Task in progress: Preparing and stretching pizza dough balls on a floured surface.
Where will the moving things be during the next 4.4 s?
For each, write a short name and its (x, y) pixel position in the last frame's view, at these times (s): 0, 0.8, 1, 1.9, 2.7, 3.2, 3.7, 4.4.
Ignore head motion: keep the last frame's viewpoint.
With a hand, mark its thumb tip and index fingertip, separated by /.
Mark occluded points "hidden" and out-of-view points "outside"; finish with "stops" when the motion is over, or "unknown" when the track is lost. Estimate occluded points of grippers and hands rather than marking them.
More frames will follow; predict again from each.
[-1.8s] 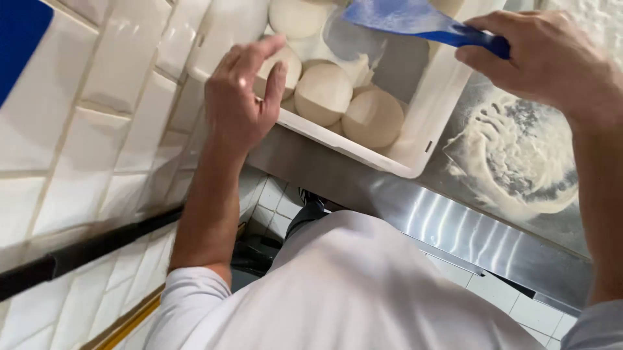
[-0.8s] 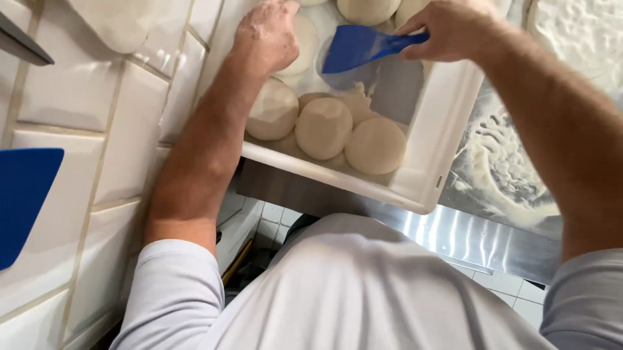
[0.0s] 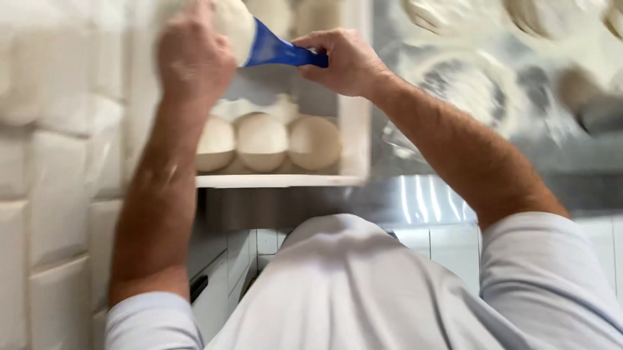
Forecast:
blue plastic dough scraper: (271, 51) (530, 89) (491, 95) (465, 155) (529, 108) (552, 134) (500, 77) (457, 55)
round piece of pizza dough: (226, 27) (494, 73) (467, 103) stops
left hand: (213, 42)/(206, 20) (472, 159)/(476, 142) (480, 174)/(481, 158) (417, 117)/(410, 94) (432, 88)/(438, 74) (417, 86)/(403, 71) (439, 42)/(429, 26) (467, 27)/(459, 13)
right hand: (308, 77)/(300, 50) (566, 125)/(582, 105) (563, 127)/(558, 117) (512, 178)/(504, 158) (569, 139)/(569, 116) (600, 166)/(599, 148) (545, 100)/(541, 84) (507, 55)/(494, 37)

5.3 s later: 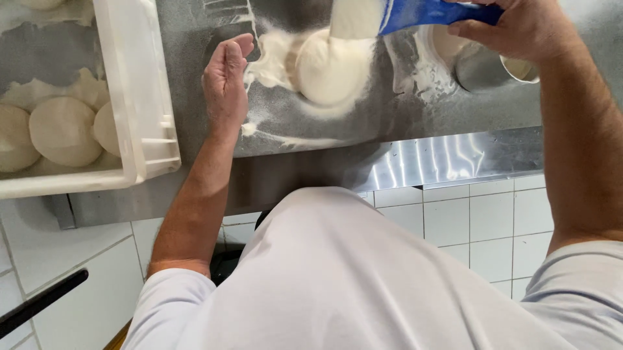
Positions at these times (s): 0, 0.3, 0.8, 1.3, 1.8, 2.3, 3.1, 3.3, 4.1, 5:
blue plastic dough scraper: (414, 11) (437, 1) (414, 46) stops
round piece of pizza dough: (330, 68) (330, 68) (330, 68) (327, 65) (324, 60) (318, 55) (321, 49) (319, 53) (321, 58) (320, 82)
left hand: (234, 48)/(250, 39) (237, 61)/(243, 47) (333, 44)/(334, 23) (300, 52)/(293, 37) (317, 110)/(321, 90) (310, 84)/(310, 60) (313, 37)/(307, 14) (311, 38)/(310, 13) (303, 114)/(315, 90) (320, 66)/(316, 36)
right hand: (458, 32)/(459, 10) (469, 37)/(475, 5) (425, 91)/(440, 76) (366, 72)/(363, 57) (337, 113)/(332, 90) (335, 89)/(328, 64) (320, 45)/(318, 14) (322, 54)/(320, 22) (338, 120)/(326, 91) (326, 73)/(321, 41)

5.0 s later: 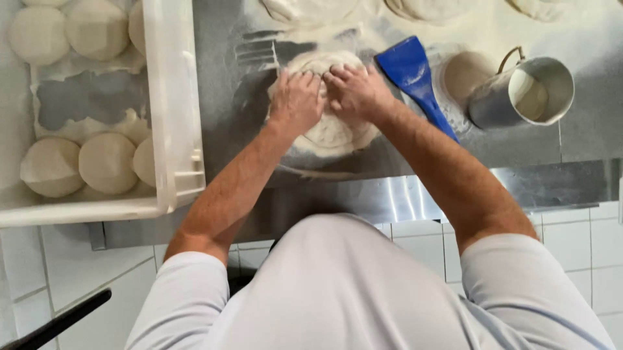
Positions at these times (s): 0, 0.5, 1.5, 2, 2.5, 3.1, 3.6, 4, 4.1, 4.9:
round piece of pizza dough: (326, 104) (323, 84) (335, 84) (326, 96) (326, 94) (327, 100) (333, 106) (337, 108) (335, 96) (349, 99)
left hand: (326, 90)/(322, 63) (314, 123)/(319, 108) (312, 100)/(311, 83) (319, 83)/(318, 59) (328, 122)/(329, 104) (309, 136)/(311, 114) (325, 92)/(323, 73) (330, 109)/(334, 84) (330, 115)/(335, 91) (294, 113)/(298, 89)
right hand: (332, 96)/(327, 67) (345, 121)/(336, 96) (357, 116)/(348, 91) (335, 89)/(329, 64) (352, 124)/(341, 97) (355, 144)/(346, 118) (351, 97)/(346, 68) (348, 118)/(338, 88) (349, 121)/(340, 93) (450, 80)/(453, 62)

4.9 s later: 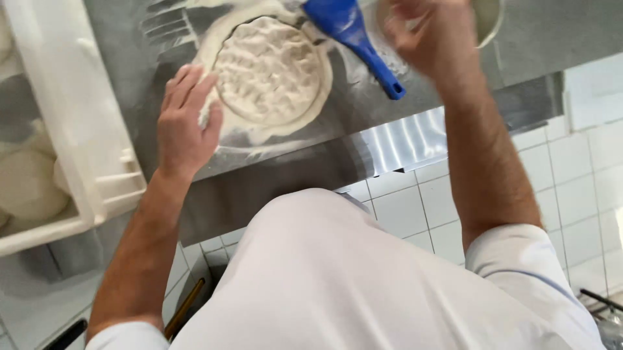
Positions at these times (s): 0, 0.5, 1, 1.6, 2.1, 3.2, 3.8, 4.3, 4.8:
left hand: (221, 101)/(220, 74) (220, 112)/(223, 97) (231, 122)/(234, 115) (273, 85)/(262, 62) (270, 81)/(264, 68) (249, 98)/(243, 83) (256, 73)/(247, 48) (266, 96)/(265, 78) (271, 134)/(274, 110)
right hand: (381, 36)/(381, 15) (474, 6)/(479, 12) unknown

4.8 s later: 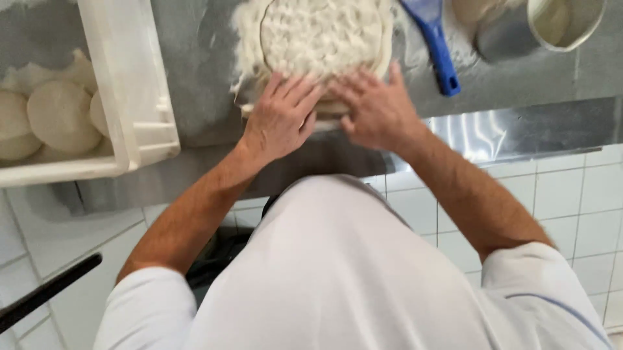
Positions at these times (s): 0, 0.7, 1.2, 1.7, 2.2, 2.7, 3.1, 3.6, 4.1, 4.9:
round piece of pizza dough: (321, 35) (328, 52) (326, 43) (331, 53) (382, 42) (328, 27) (315, 14) (317, 13) (316, 18) (319, 45)
left hand: (309, 104)/(318, 78) (305, 47)/(302, 14) (296, 20)/outside (292, 44)/(277, 39) (405, 43)/(402, 9) (267, 1)/outside (304, 65)/(301, 39) (324, 44)/(315, 32) outside (313, 88)/(323, 58)
right hand: (342, 108)/(332, 72) (352, 52)/(354, 8) (304, 33)/outside (360, 9)/outside (358, 22)/(360, 7) (335, 23)/outside (353, 63)/(351, 31) (337, 47)/(335, 22) (329, 4)/outside (349, 90)/(334, 47)

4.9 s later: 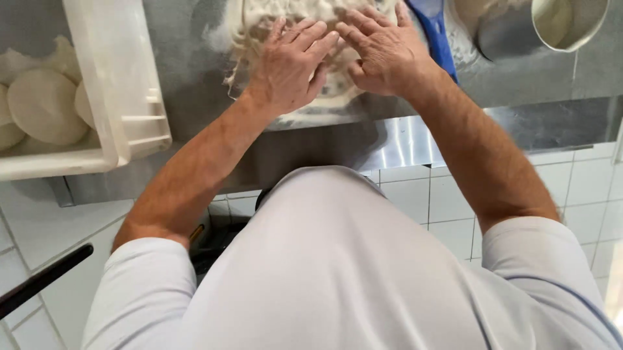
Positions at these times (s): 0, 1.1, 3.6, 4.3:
round piece of pizza dough: (323, 35) (304, 13) hidden outside
left hand: (316, 81)/(327, 49) (281, 5)/outside outside (253, 5)/(245, 6)
right hand: (353, 83)/(339, 37) (308, 26)/outside unknown

